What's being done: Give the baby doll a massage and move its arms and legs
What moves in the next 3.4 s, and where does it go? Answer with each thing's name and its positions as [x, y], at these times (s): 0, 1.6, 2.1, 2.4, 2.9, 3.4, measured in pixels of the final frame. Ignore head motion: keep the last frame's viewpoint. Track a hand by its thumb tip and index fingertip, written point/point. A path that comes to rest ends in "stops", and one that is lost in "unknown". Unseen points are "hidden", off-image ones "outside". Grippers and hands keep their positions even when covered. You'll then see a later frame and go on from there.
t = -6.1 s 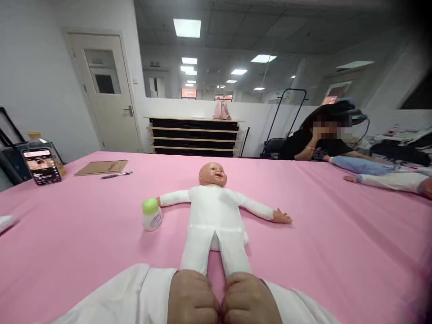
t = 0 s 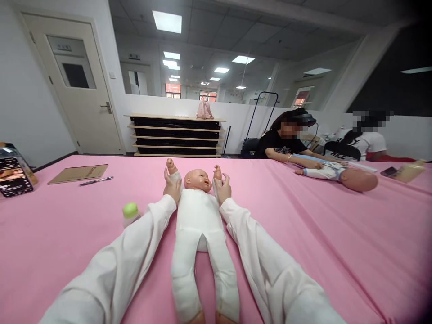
right hand: [215, 179]/[222, 174] [223, 218]/[226, 211] unknown

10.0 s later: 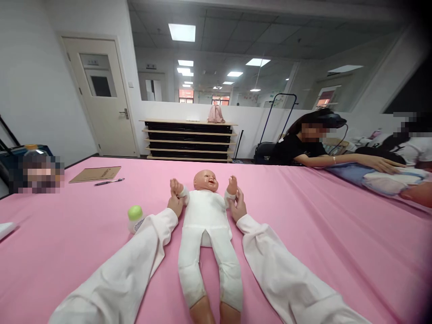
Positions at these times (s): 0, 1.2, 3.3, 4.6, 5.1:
left hand: [184, 196]/[176, 183] [182, 216]/[183, 208] unknown
right hand: [229, 198]/[235, 186] [237, 217]/[232, 212] unknown

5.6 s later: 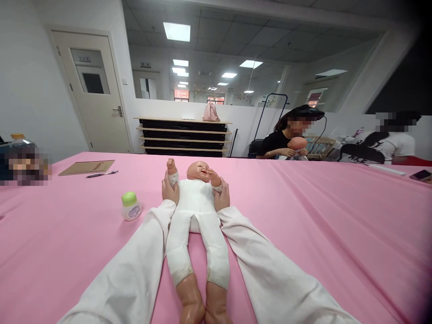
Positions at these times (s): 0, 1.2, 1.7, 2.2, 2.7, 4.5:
right hand: [216, 190]/[220, 177] [220, 184]/[223, 173] [210, 191]/[203, 182] [213, 192]/[210, 179] [214, 191]/[213, 178] [211, 193]/[203, 187]

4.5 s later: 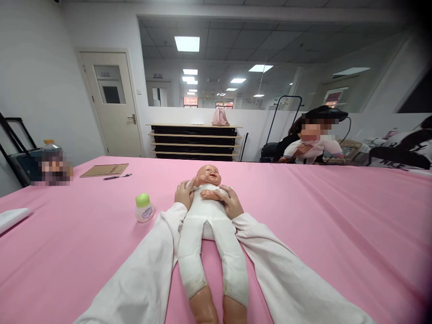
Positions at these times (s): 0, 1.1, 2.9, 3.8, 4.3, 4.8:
left hand: [191, 191]/[194, 178] [181, 185]/[168, 176] [182, 185]/[170, 175] [189, 193]/[192, 177] [177, 187]/[181, 178] [179, 187]/[168, 175]
right hand: [223, 198]/[215, 191] [246, 190]/[260, 185] [248, 187]/[258, 182] [226, 191]/[224, 181] unknown

